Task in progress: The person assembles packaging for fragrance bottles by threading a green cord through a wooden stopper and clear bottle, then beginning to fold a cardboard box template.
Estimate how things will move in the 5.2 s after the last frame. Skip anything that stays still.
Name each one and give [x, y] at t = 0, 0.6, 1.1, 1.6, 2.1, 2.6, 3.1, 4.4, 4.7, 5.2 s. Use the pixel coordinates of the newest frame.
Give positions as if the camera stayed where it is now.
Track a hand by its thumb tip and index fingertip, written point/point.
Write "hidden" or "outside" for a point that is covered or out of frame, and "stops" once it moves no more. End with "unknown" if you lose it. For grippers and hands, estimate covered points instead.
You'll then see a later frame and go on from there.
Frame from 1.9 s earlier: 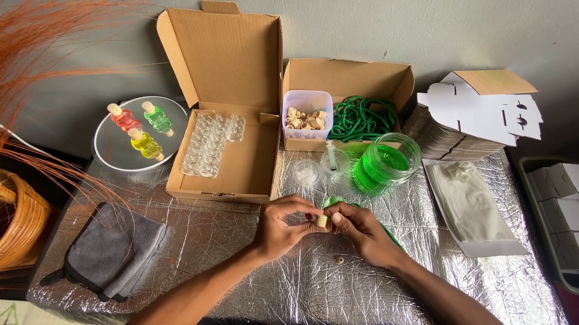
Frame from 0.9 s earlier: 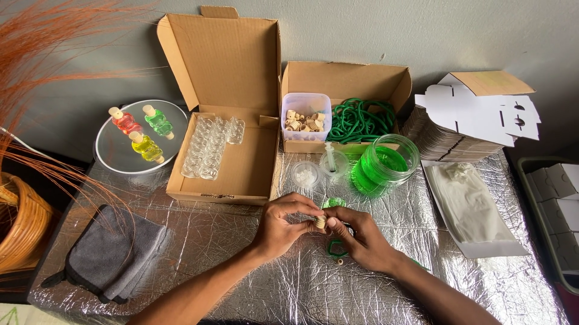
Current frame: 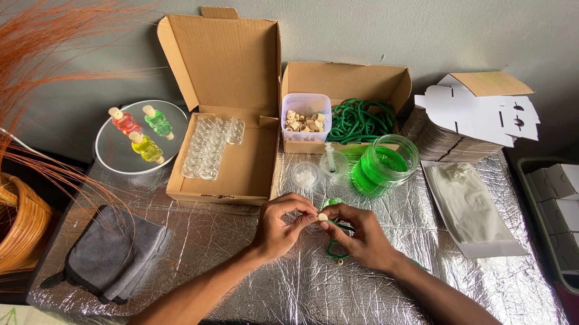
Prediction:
wooden bottle cap: [323, 217] [331, 207] [328, 213] [336, 206] [325, 212] [294, 190] [275, 180] [336, 217] [336, 216] [312, 204]
green cord: [337, 240] [337, 233] [336, 232] [318, 200] [313, 211] [313, 199] [314, 187] [312, 207] [312, 204] [294, 198]
left hand: [317, 215]/[316, 214] [307, 206]/[310, 194] [317, 215]/[317, 213] [278, 179]/[279, 176] [311, 210]/[317, 204] [273, 178]/[280, 179] [251, 166]/[256, 167] [287, 185]/[288, 186] [277, 179]/[281, 181] [248, 165]/[259, 166]
right hand: [322, 227]/[316, 218] [329, 215]/[326, 210] [326, 224]/[322, 212] [334, 214]/[331, 207] [324, 222]/[318, 211] [333, 210]/[329, 215] [424, 182]/[412, 207] [328, 229]/[330, 218] [329, 226]/[331, 213] [337, 217]/[332, 211]

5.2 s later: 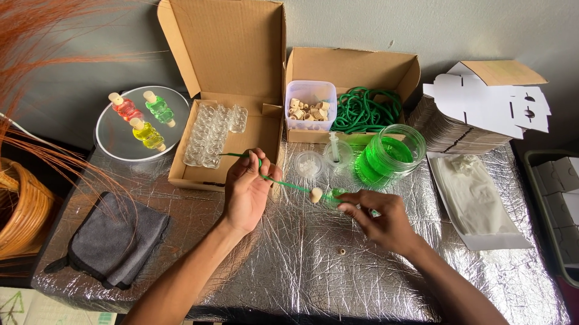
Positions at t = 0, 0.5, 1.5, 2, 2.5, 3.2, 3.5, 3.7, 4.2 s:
wooden bottle cap: [316, 194] [314, 208] hidden hidden hidden hidden hidden hidden [301, 192]
green cord: [298, 188] [334, 202] [320, 212] [324, 226] [327, 230] [340, 200] [367, 190] [370, 190] [325, 214]
left hand: [252, 153]/[262, 155] [298, 179]/[308, 187] [320, 199]/[330, 200] [329, 214]/[336, 216] [331, 220]/[337, 222] [324, 216]/[326, 232] [319, 206]/[322, 226] [317, 199]/[322, 214] [295, 187]/[303, 188]
right hand: [341, 208]/[337, 202] [393, 209]/[383, 190] [325, 224]/[330, 232] [330, 211]/[327, 201] [330, 210]/[328, 208] [367, 184]/[364, 188] [434, 173]/[422, 172] [449, 180]/[435, 177] [356, 212]/[354, 198]

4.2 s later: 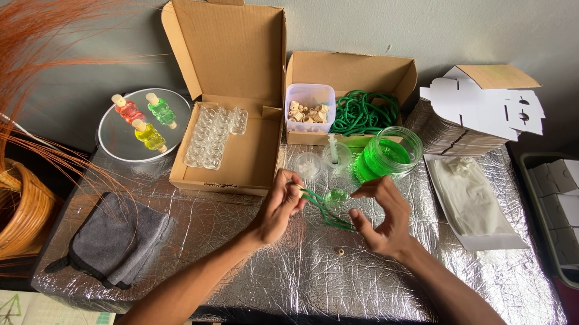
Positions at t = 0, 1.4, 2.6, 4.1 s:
wooden bottle cap: [299, 191] [324, 213] hidden hidden
green cord: [324, 213] [339, 222] [342, 195] [317, 210]
left hand: [294, 187]/[302, 188] [328, 221]/[322, 207] [315, 214]/[313, 215] [323, 213]/[326, 209]
right hand: [353, 211]/[352, 197] [321, 230]/[319, 192] [367, 180]/[362, 181] [339, 213]/[335, 209]

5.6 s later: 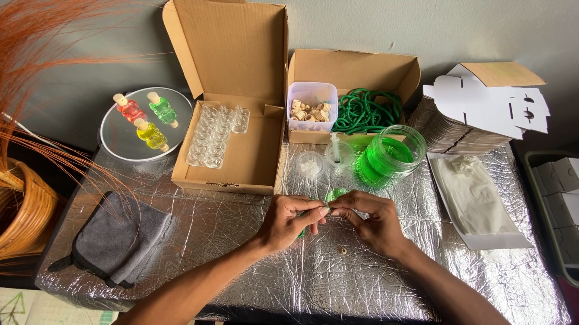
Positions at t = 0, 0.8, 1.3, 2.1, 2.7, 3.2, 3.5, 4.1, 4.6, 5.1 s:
green cord: [308, 219] [305, 215] [305, 213] [304, 215] [305, 218] [308, 216] [304, 217] [325, 213] [302, 219] [301, 220]
left hand: [323, 212]/[329, 210] [326, 216]/[330, 217] [326, 219]/[327, 217] [325, 225]/[328, 221] [326, 223]/[328, 221] [329, 216]/[331, 210] [327, 214]/[329, 215] [326, 212]/[331, 217] [320, 215]/[328, 215] [321, 216]/[328, 226]

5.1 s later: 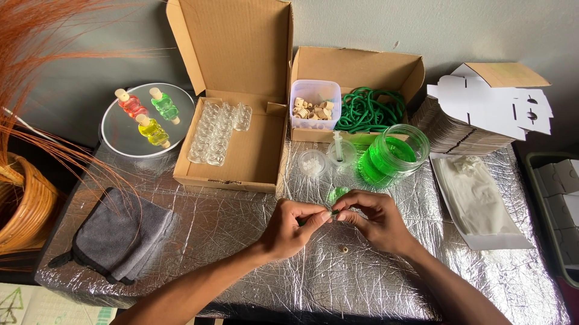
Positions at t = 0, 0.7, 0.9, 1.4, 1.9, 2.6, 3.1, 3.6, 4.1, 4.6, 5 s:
green cord: [303, 219] [306, 218] [305, 217] [294, 207] [294, 208] [303, 218] [305, 222] [306, 222] [305, 222] [303, 218] [305, 216]
small wooden bead: [345, 249] [345, 249] [345, 249] [345, 249] [347, 250] [346, 210] [341, 214] [340, 217] [339, 218] [336, 219] [333, 221]
left hand: [323, 216]/[330, 225] [331, 213]/[334, 212] [328, 214]/[334, 213] [315, 203]/[319, 202] [317, 203]/[319, 202] [324, 213]/[329, 211] [325, 219]/[332, 217] [324, 222]/[332, 218] [325, 222]/[331, 220] [327, 218]/[328, 222] [328, 219]/[323, 226]
right hand: [338, 217]/[333, 212] [340, 210]/[342, 216] [338, 211]/[340, 216] [342, 246]/[337, 236] [353, 274]/[338, 253] [347, 218]/[344, 209] [339, 221]/[337, 212] [339, 223]/[335, 213] [342, 222]/[334, 213] [337, 224]/[332, 214] [334, 223]/[327, 215]

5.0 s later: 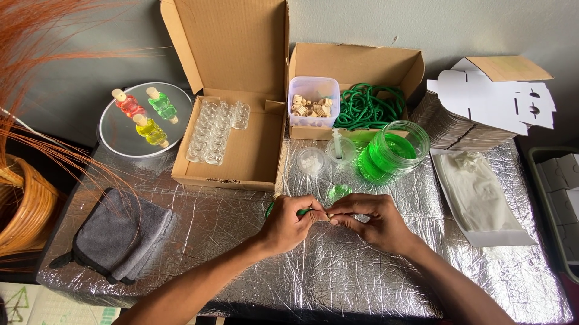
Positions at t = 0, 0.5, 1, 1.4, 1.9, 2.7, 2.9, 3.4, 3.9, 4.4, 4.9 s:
wooden bottle cap: [277, 196] [274, 195] hidden hidden hidden [312, 210] [316, 217] [323, 206] [319, 203] [319, 203] [328, 205]
green cord: [302, 212] [303, 214] [316, 206] [355, 183] [372, 181] [335, 216] [343, 219] [348, 222] [348, 212] [346, 215] [355, 223]
left hand: [325, 215]/[321, 222] [331, 213]/[330, 211] [325, 209]/[329, 209] [320, 203]/[324, 207] [320, 200]/[324, 203] [325, 217]/[333, 186] [329, 220]/[340, 190] [327, 217]/[327, 203] [322, 209]/[317, 205] [321, 210]/[312, 208] [322, 203]/[336, 197]
right hand: [332, 219]/[324, 211] [336, 215]/[333, 210] [347, 204]/[347, 201] [398, 167]/[395, 170] [447, 167]/[439, 168] [349, 221]/[345, 205] [328, 225]/[326, 208] [336, 211]/[328, 207] [337, 215]/[335, 216] [340, 222]/[338, 224] [342, 215]/[337, 212]

